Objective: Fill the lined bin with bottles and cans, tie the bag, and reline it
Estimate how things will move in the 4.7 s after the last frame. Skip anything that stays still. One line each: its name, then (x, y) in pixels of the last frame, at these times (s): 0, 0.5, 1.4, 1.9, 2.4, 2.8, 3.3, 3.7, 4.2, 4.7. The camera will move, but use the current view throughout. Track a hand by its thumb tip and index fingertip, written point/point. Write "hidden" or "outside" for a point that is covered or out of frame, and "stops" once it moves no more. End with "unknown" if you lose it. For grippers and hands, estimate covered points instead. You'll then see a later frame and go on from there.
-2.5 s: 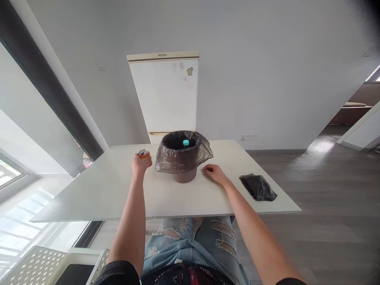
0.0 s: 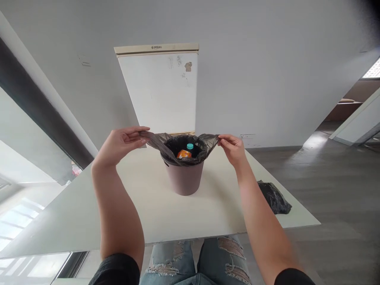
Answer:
filled black trash bag: (183, 147) (182, 147) (186, 149) (185, 148) (184, 145) (184, 145) (185, 148) (186, 152) (187, 160) (188, 158)
left hand: (149, 135)/(148, 126) (124, 125)/(123, 127) (148, 137)/(144, 134) (132, 126)/(130, 127) (129, 122)/(126, 118) (138, 125)/(135, 122) (143, 116)/(140, 116) (171, 123)/(175, 122) (189, 132)/(191, 135) (183, 132)/(186, 133)
right hand: (221, 135)/(220, 132) (229, 130)/(234, 133) (217, 119)/(216, 123) (232, 118)/(237, 118) (225, 118)/(232, 112) (221, 114)/(223, 114) (213, 107)/(216, 112) (198, 122)/(194, 118) (186, 134)/(192, 127) (190, 135)/(192, 127)

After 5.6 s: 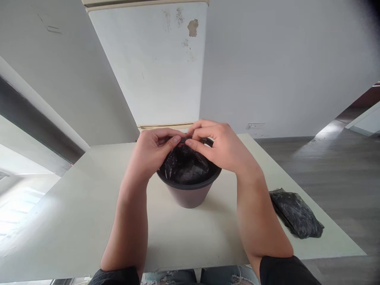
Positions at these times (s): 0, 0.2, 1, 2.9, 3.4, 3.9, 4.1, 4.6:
filled black trash bag: (188, 164) (188, 161) (186, 161) hidden outside (281, 200) (266, 202) (282, 224)
empty black trash bag: (296, 213) (296, 213) (296, 213) (304, 226) (280, 236) (217, 280) (214, 282) (232, 280)
left hand: (185, 130)/(186, 131) (173, 131)/(175, 128) (179, 126)/(179, 122) (290, 223)/(305, 209) (265, 220)/(265, 221) (220, 232)/(210, 226) (219, 230)/(212, 228) (211, 211)/(208, 216)
right hand: (189, 135)/(196, 147) (198, 134)/(211, 145) (196, 143)/(191, 149) unknown

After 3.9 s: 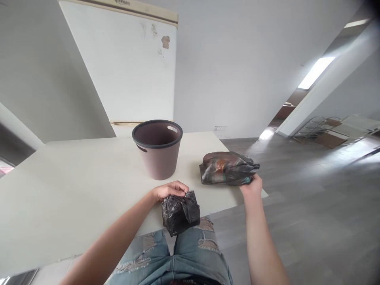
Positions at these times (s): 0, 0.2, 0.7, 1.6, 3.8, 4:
filled black trash bag: (227, 169) (220, 173) (223, 177) stops
empty black trash bag: (180, 212) (178, 213) (186, 195) (184, 221) outside outside
left hand: (186, 191)/(180, 193) (185, 190)/(181, 193) (178, 172)/(176, 179) (139, 186)/(136, 195) (134, 213)/(140, 211) (149, 227)/(153, 212)
right hand: (250, 164)/(248, 162) (240, 165)/(240, 163) (260, 183)/(267, 175) (218, 209)/(217, 208) outside/(305, 269) (249, 242)/(235, 246)

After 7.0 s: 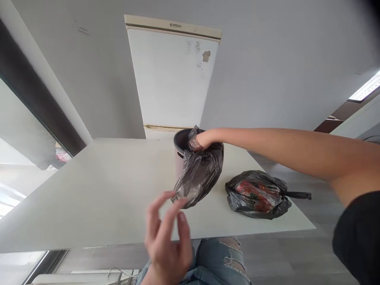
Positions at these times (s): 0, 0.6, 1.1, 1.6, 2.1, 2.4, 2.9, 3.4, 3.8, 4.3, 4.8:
filled black trash bag: (258, 195) (258, 195) (258, 195) (258, 195) (258, 195) (258, 195) (258, 195) (258, 195) (258, 195) (258, 195) (217, 182)
empty black trash bag: (200, 169) (196, 158) (188, 150) (189, 157) (193, 158) (194, 160) (212, 150) (236, 143) (242, 144) stops
mauve plastic bin: (185, 154) (185, 154) (185, 154) (185, 154) (185, 154) (193, 160) (212, 152) (233, 147) (237, 147) stops
left hand: (186, 207)/(188, 188) (181, 151)/(179, 149) (166, 137)/(166, 136) (172, 157)/(172, 161) (176, 160)/(174, 154) (181, 169)/(172, 154) (170, 159)/(171, 158) (173, 159)/(174, 161) (173, 159)/(174, 161) (176, 161)/(177, 164) (187, 196)/(188, 200)
right hand: (191, 139)/(193, 138) (214, 127)/(214, 128) (217, 127)/(220, 129) (208, 145)/(209, 145) (219, 135)/(219, 131) (208, 150)/(205, 140) (233, 140)/(232, 141) (250, 128)/(247, 124) (264, 132)/(264, 125) (287, 184)/(277, 170) (227, 182)/(232, 176)

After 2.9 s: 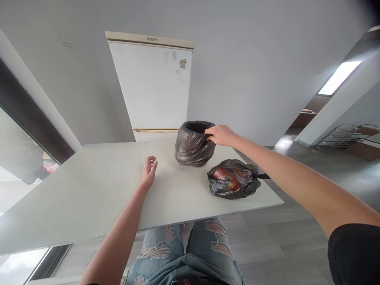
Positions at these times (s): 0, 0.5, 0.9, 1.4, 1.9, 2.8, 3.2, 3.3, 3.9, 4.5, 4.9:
filled black trash bag: (233, 179) (233, 179) (233, 179) (233, 179) (199, 171) (167, 159) (169, 160) (168, 161) (168, 159) stops
empty black trash bag: (194, 144) (214, 136) (220, 137) stops
mauve plastic bin: (194, 146) (213, 140) (216, 140) stops
left hand: (156, 155)/(157, 155) (159, 155)/(161, 157) (159, 155)/(161, 157) (162, 156)/(163, 160) (170, 184)/(173, 189) (162, 160)/(163, 160) (164, 160)/(165, 157) (171, 163)/(172, 159) (164, 157)/(169, 156) (167, 160)/(170, 158) (167, 158)/(168, 158)
right hand: (209, 133)/(208, 134) (222, 122)/(221, 119) (236, 124)/(237, 119) (255, 166)/(249, 155) (208, 171)/(213, 166) (183, 159)/(182, 160) (186, 158)/(185, 159) (184, 160)/(183, 161) (193, 152)/(190, 154) (181, 163)/(179, 160) (190, 156)/(184, 158)

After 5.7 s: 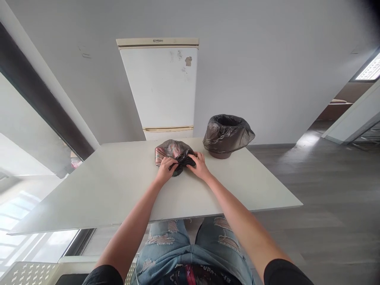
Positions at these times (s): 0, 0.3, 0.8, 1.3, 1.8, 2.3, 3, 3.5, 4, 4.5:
filled black trash bag: (175, 156) (175, 156) (175, 159) (175, 160) (179, 160) stops
clear plastic bottle with teal cap: hidden hidden hidden hidden hidden hidden (190, 160) (204, 157) (189, 169) (152, 148)
left hand: (177, 158)/(178, 159) (169, 153)/(170, 154) (147, 154)/(150, 153) (140, 155)/(144, 156) (156, 150)/(158, 150) (163, 153)/(163, 156) (155, 153)/(156, 155) (155, 153)/(156, 155) (167, 152)/(172, 157) (149, 151)/(162, 145)
right hand: (189, 159)/(188, 150) (201, 152)/(197, 151) (201, 155)/(197, 153) (194, 157)/(193, 160) (195, 160)/(188, 154) (182, 168)/(175, 164) (206, 146)/(205, 146) (221, 141)/(216, 142) (207, 145)/(202, 145) (193, 154)/(189, 159)

